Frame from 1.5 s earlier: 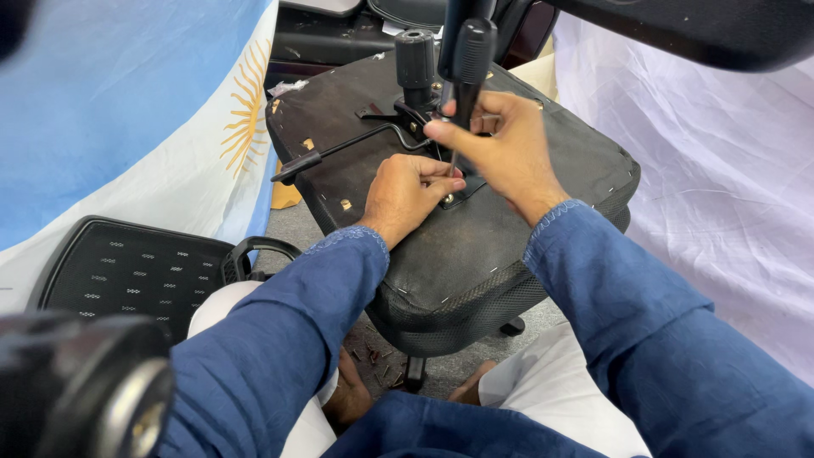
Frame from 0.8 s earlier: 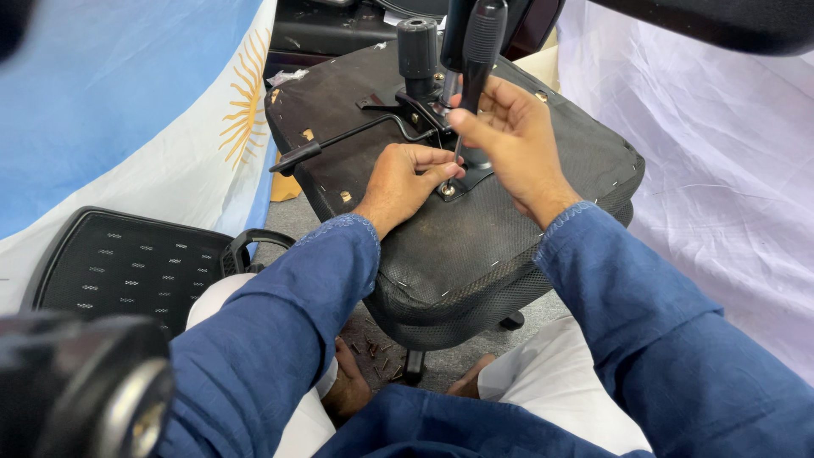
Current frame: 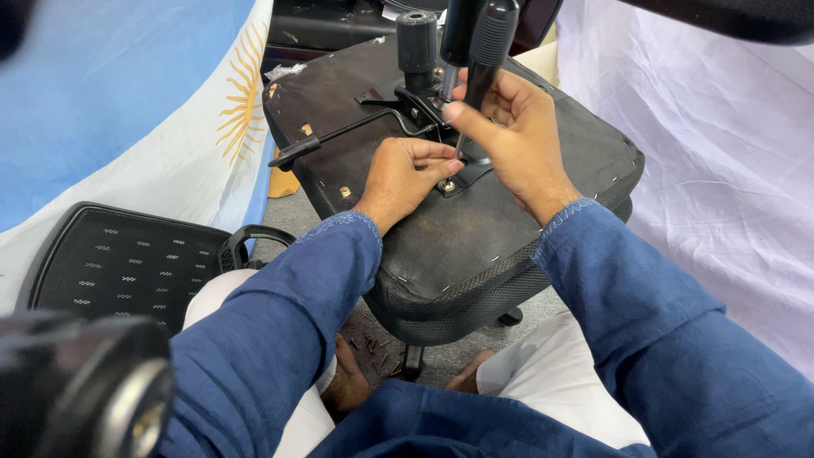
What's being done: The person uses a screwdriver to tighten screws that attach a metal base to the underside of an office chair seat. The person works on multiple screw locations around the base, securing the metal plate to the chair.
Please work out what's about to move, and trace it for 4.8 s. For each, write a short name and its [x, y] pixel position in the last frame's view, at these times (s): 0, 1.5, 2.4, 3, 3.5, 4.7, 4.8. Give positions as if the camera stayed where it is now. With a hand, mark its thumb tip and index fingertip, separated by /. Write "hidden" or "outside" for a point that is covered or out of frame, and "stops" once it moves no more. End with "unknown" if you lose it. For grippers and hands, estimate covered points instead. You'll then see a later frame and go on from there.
right hand: [450, 109]/[457, 76] [457, 108]/[460, 80] [452, 108]/[456, 73] [454, 104]/[461, 62] [445, 113]/[454, 86] [452, 108]/[457, 83] [460, 95]/[464, 60]

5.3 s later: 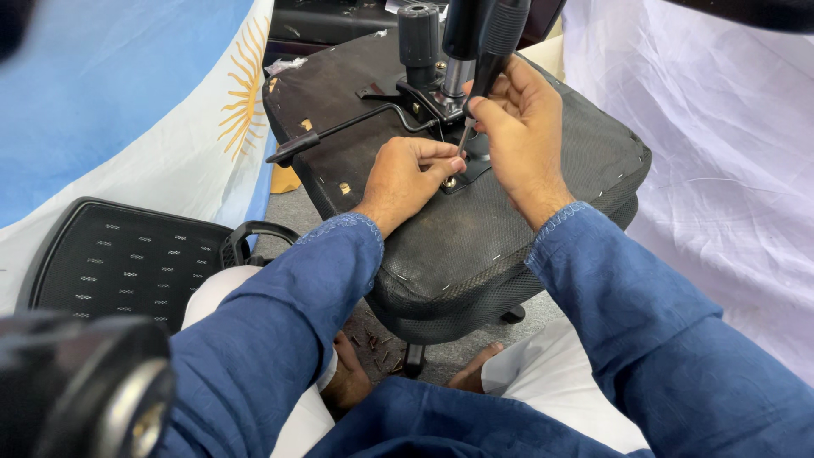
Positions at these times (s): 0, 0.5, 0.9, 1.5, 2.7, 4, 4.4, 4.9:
left hand: [463, 163]/[461, 154] [463, 169]/[456, 163] [463, 171]/[457, 166] [463, 168]/[462, 158] [461, 175]/[451, 167] [459, 170]/[453, 167] [461, 171]/[452, 166] [465, 169]/[459, 157]
right hand: [476, 96]/[477, 53] [453, 112]/[463, 86] [457, 106]/[470, 68] [467, 99]/[488, 51] [458, 110]/[469, 82] [469, 97]/[489, 49] [465, 95]/[481, 46] [469, 95]/[476, 51]

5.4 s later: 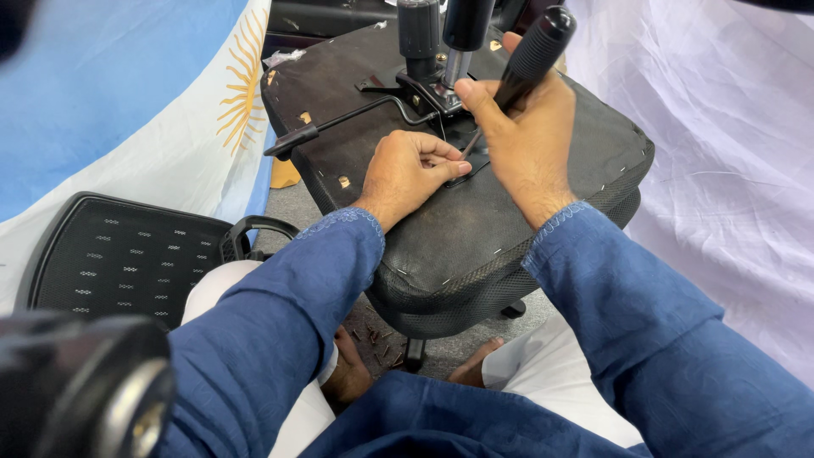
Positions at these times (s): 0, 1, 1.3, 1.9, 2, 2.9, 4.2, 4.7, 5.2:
black-handled screwdriver: [510, 92] [483, 70] [485, 71] [483, 71] [489, 69] [487, 69] [480, 70] [485, 72] [473, 71]
left hand: [467, 170]/[457, 161] [463, 158]/[462, 152] [463, 165]/[453, 159] [464, 154]/[461, 146] [465, 154]/[461, 150] [467, 162]/[460, 155] [464, 155]/[461, 149] [462, 159]/[462, 148] [461, 161]/[453, 152]
right hand: [463, 85]/[504, 44] [463, 94]/[474, 48] [467, 91]/[481, 43] [465, 88]/[481, 51] [468, 80]/[481, 41] [463, 76]/[471, 41] [472, 89]/[482, 33] [464, 89]/[475, 39] [465, 98]/[476, 31]

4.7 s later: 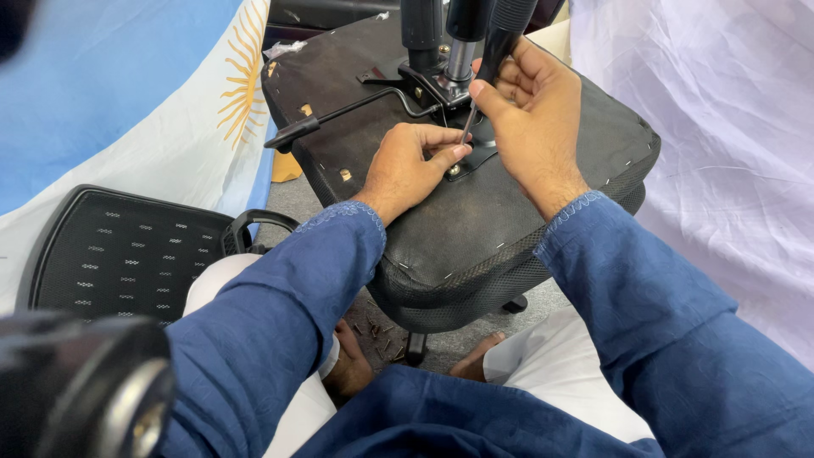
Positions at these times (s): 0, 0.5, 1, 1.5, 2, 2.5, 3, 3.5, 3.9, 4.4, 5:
black-handled screwdriver: [490, 64] [477, 63] [511, 66] [550, 82] [542, 117] [538, 125] [540, 105] [540, 52] [530, 49] [536, 50] [521, 55]
black office chair seat with metal base: [459, 158] [459, 158] [459, 158] [459, 158] [456, 153] [454, 140] [440, 136] stops
left hand: [466, 153]/[466, 142] [465, 155]/[457, 146] [465, 160]/[457, 152] [457, 165]/[461, 122] [450, 193]/[445, 140] [389, 170]/[392, 121] [373, 128]/[381, 93] [470, 164]/[476, 141] [471, 165]/[480, 152] [474, 165]/[483, 150] [483, 143]/[496, 128]
right hand: [469, 81]/[480, 30] [469, 90]/[481, 21] [457, 85]/[482, 49] [490, 74]/[488, 96] [507, 103]/[519, 125] [508, 117]/[518, 127] [526, 105]/[525, 107] [531, 59]/[529, 38] [516, 63]/[518, 33] [521, 65]/[522, 36] [508, 73]/[510, 40]

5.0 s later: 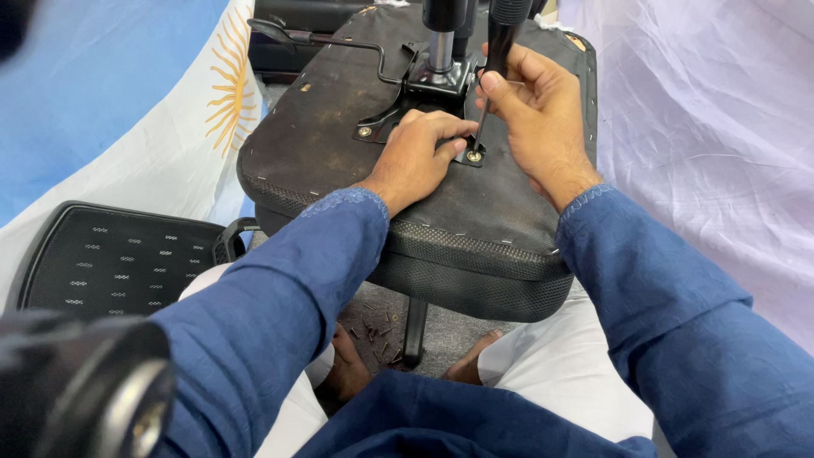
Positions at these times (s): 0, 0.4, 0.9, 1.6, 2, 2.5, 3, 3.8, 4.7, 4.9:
left hand: [465, 145]/[477, 130] [478, 144]/[482, 136] [480, 152]/[470, 144] [488, 143]/[485, 130] [479, 146]/[479, 139] [482, 152]/[479, 141] [482, 146]/[484, 136] [483, 149]/[482, 137] stops
right hand: [485, 76]/[485, 45] [486, 81]/[482, 58] [482, 75]/[479, 48] [491, 71]/[496, 43] [490, 75]/[491, 46] [474, 87]/[481, 71] [478, 84]/[496, 49] [487, 69]/[499, 28] [480, 87]/[493, 53] [482, 77]/[493, 32]

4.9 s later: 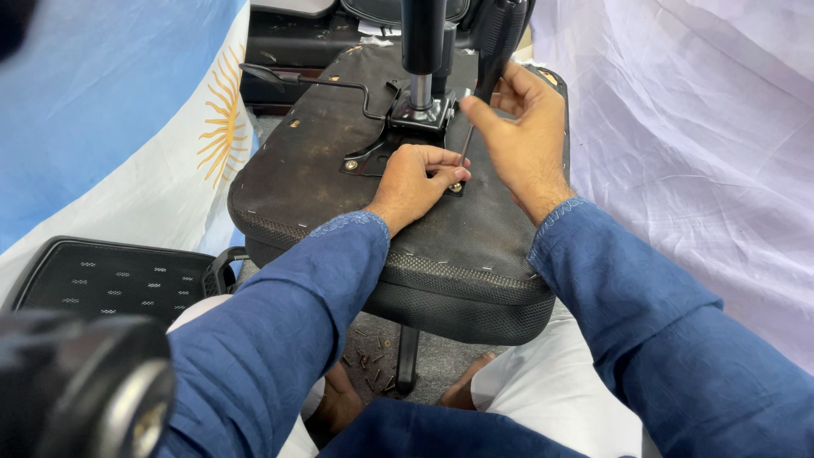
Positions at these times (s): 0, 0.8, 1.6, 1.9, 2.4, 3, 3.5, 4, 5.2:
black-handled screwdriver: [487, 79] [494, 80] [493, 76] [512, 85] [489, 78] stops
left hand: [466, 174]/[465, 164] [463, 171]/[461, 159] [466, 169]/[464, 156] [468, 170]/[465, 146] [465, 169]/[462, 154] [464, 172]/[459, 156] [462, 168]/[461, 150] [459, 166]/[461, 146] [461, 172]/[455, 154]
right hand: [466, 104]/[476, 63] [474, 103]/[479, 68] [486, 97]/[492, 61] [470, 108]/[497, 76] [460, 103]/[477, 65] [468, 97]/[476, 64] [477, 99]/[480, 56] [472, 97]/[488, 45] [465, 101]/[486, 82]

